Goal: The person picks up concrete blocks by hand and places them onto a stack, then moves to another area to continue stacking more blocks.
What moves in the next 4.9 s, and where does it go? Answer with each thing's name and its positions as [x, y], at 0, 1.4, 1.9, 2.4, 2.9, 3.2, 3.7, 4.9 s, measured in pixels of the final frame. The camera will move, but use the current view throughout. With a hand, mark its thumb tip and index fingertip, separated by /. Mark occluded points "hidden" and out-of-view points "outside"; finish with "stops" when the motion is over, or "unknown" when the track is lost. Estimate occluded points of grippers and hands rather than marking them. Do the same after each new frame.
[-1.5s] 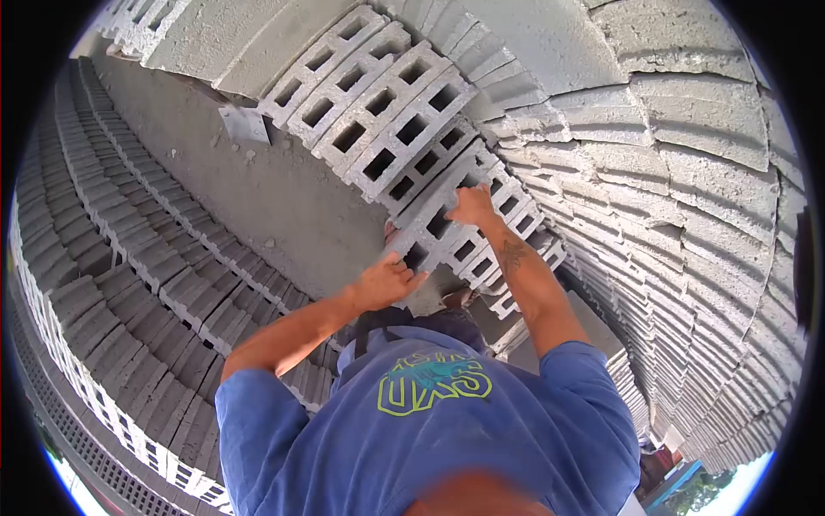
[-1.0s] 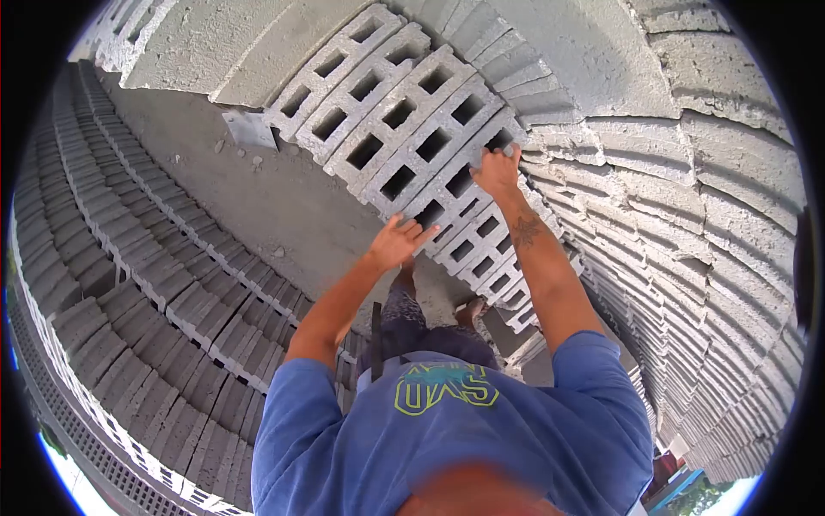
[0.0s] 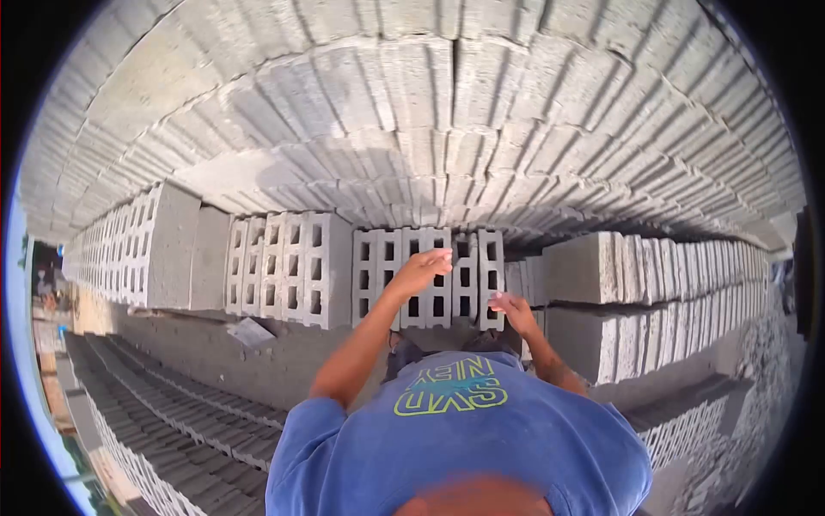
gray three-hole concrete block: [576, 267] [582, 279] [559, 285] [398, 370] [249, 385] [202, 329] [205, 261] [213, 253]
left hand: [448, 259]/[448, 252] [578, 249]/[567, 241] [544, 308]/[549, 283] [394, 409]/[409, 386] [250, 443]/[247, 415] [218, 391]/[204, 363] [208, 310]/[200, 288] [210, 307]/[202, 285]
right hand: [500, 295]/[493, 299] [607, 338]/[601, 337] [578, 257]/[577, 253] [426, 345]/[427, 339] [265, 354]/[277, 336] [207, 306]/[212, 290] [208, 247]/[212, 235] [395, 416]/[409, 413]

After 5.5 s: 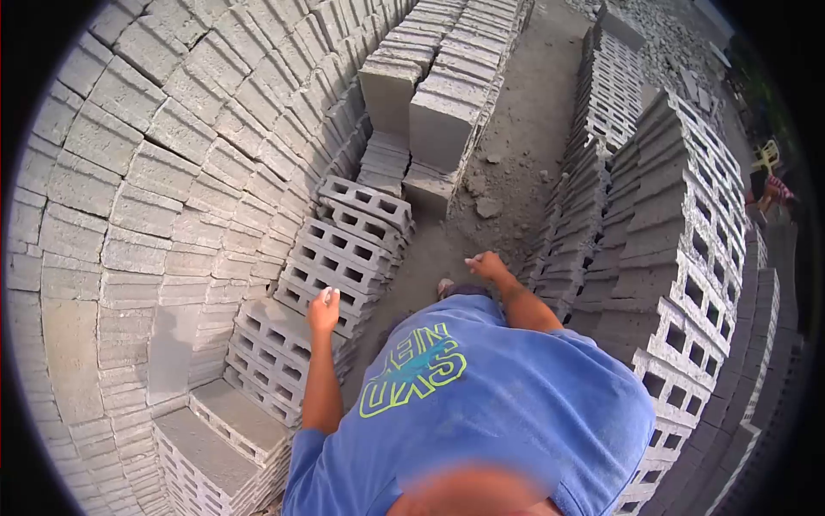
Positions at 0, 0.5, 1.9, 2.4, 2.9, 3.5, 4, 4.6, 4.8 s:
gray three-hole concrete block: [389, 94] [385, 86] [410, 194] [355, 372] [267, 411] [241, 400] [234, 404] stops
left hand: [336, 291]/[329, 288] [418, 72]/[409, 81] [413, 186]/[406, 165] [332, 405]/[329, 369] [289, 463]/[257, 446] [258, 433]/[238, 430] [274, 432]/[256, 437] [342, 336]/[335, 333] [327, 261]/[324, 259]
right hand: [466, 261]/[472, 266] [526, 243]/[526, 254] [434, 157]/[440, 157] [351, 347]/[355, 341] [238, 405]/[235, 393] [221, 403]/[216, 394] [249, 398]/[239, 392] [462, 149]/[470, 158] [489, 116]/[490, 133]

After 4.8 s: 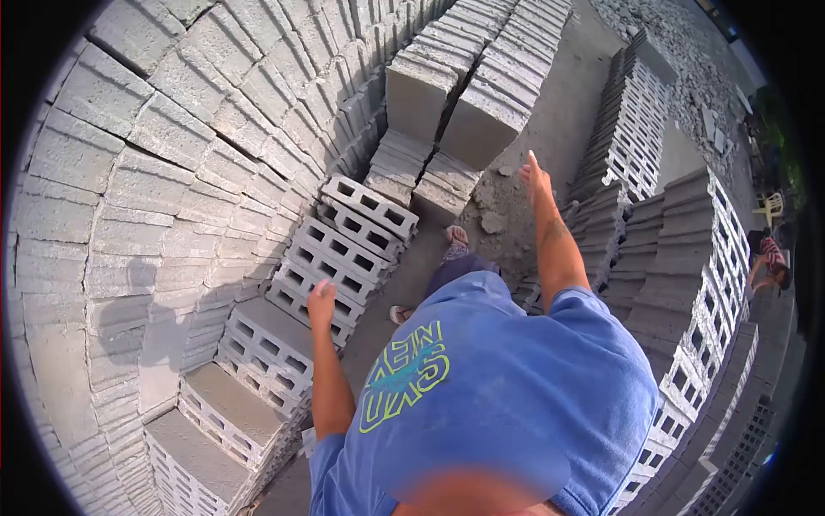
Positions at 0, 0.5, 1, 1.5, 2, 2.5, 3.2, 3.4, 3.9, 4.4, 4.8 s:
gray three-hole concrete block: [480, 130] [484, 127] [465, 171] [381, 286] [329, 440] [226, 407] [223, 402] [223, 402] [226, 394] [229, 392] [231, 389]
left hand: [334, 286]/[329, 281] [472, 79]/[456, 86] [458, 158]/[438, 149] [386, 318]/[385, 279] [343, 490]/[320, 461] [266, 439]/[240, 430] [263, 461]/[244, 457] [259, 457]/[246, 450] [259, 450]/[257, 448] stops
right hand: [527, 154]/[521, 168] [507, 124]/[508, 129] [481, 193]/[485, 188] [379, 251]/[383, 236] [314, 414]/[313, 398] [212, 403]/[207, 391] [219, 407]/[210, 386] [252, 421]/[255, 392] [264, 418]/[263, 407] [259, 422]/[258, 400] [255, 430]/[259, 401]

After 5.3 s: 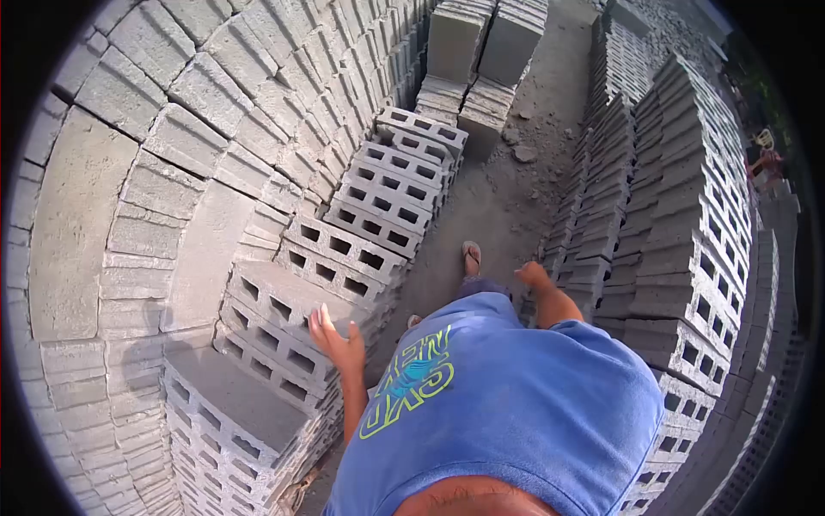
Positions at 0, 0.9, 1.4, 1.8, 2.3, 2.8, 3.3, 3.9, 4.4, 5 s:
gray three-hole concrete block: [509, 49] [509, 49] [509, 49] [509, 49] [518, 56] [527, 66] [501, 87] [501, 220] [483, 262] [307, 276]
left hand: [350, 321]/[319, 305] [493, 154]/[487, 147] [468, 78]/[461, 78] [510, 12]/[499, 14] [516, 7]/[500, 20] [529, 25]/[518, 33] [516, 55]/[496, 56] [528, 170]/[503, 156] [522, 227]/[479, 208] [356, 288]/[321, 291]
right hand: [512, 269]/[518, 270] [572, 208]/[567, 213] [570, 104]/[571, 111] [548, 28]/[544, 47] [550, 31]/[540, 53] [551, 50]/[548, 60] [513, 48]/[522, 67] [471, 192]/[456, 194] [462, 246]/[454, 250] [282, 263]/[277, 254]

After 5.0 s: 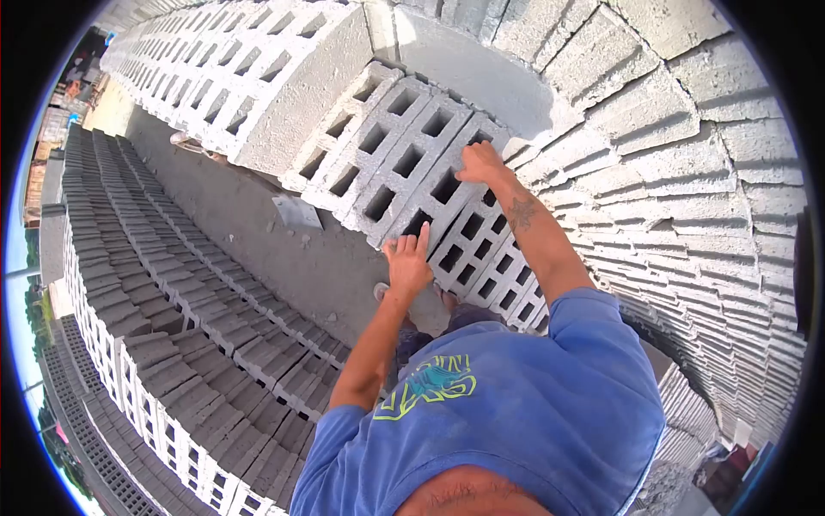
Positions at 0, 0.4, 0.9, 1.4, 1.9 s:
gray three-hole concrete block: [443, 190] [459, 192] [460, 186] [448, 183] [448, 183]
left hand: [422, 264]/[425, 227] [409, 266]/[421, 242] [414, 262]/[428, 241] [422, 327]/[423, 299] [470, 347]/[473, 335]
right hand: [464, 175]/[476, 169] [459, 176]/[472, 149] [446, 199]/[460, 198] [504, 377]/[507, 372] [549, 444]/[542, 441]

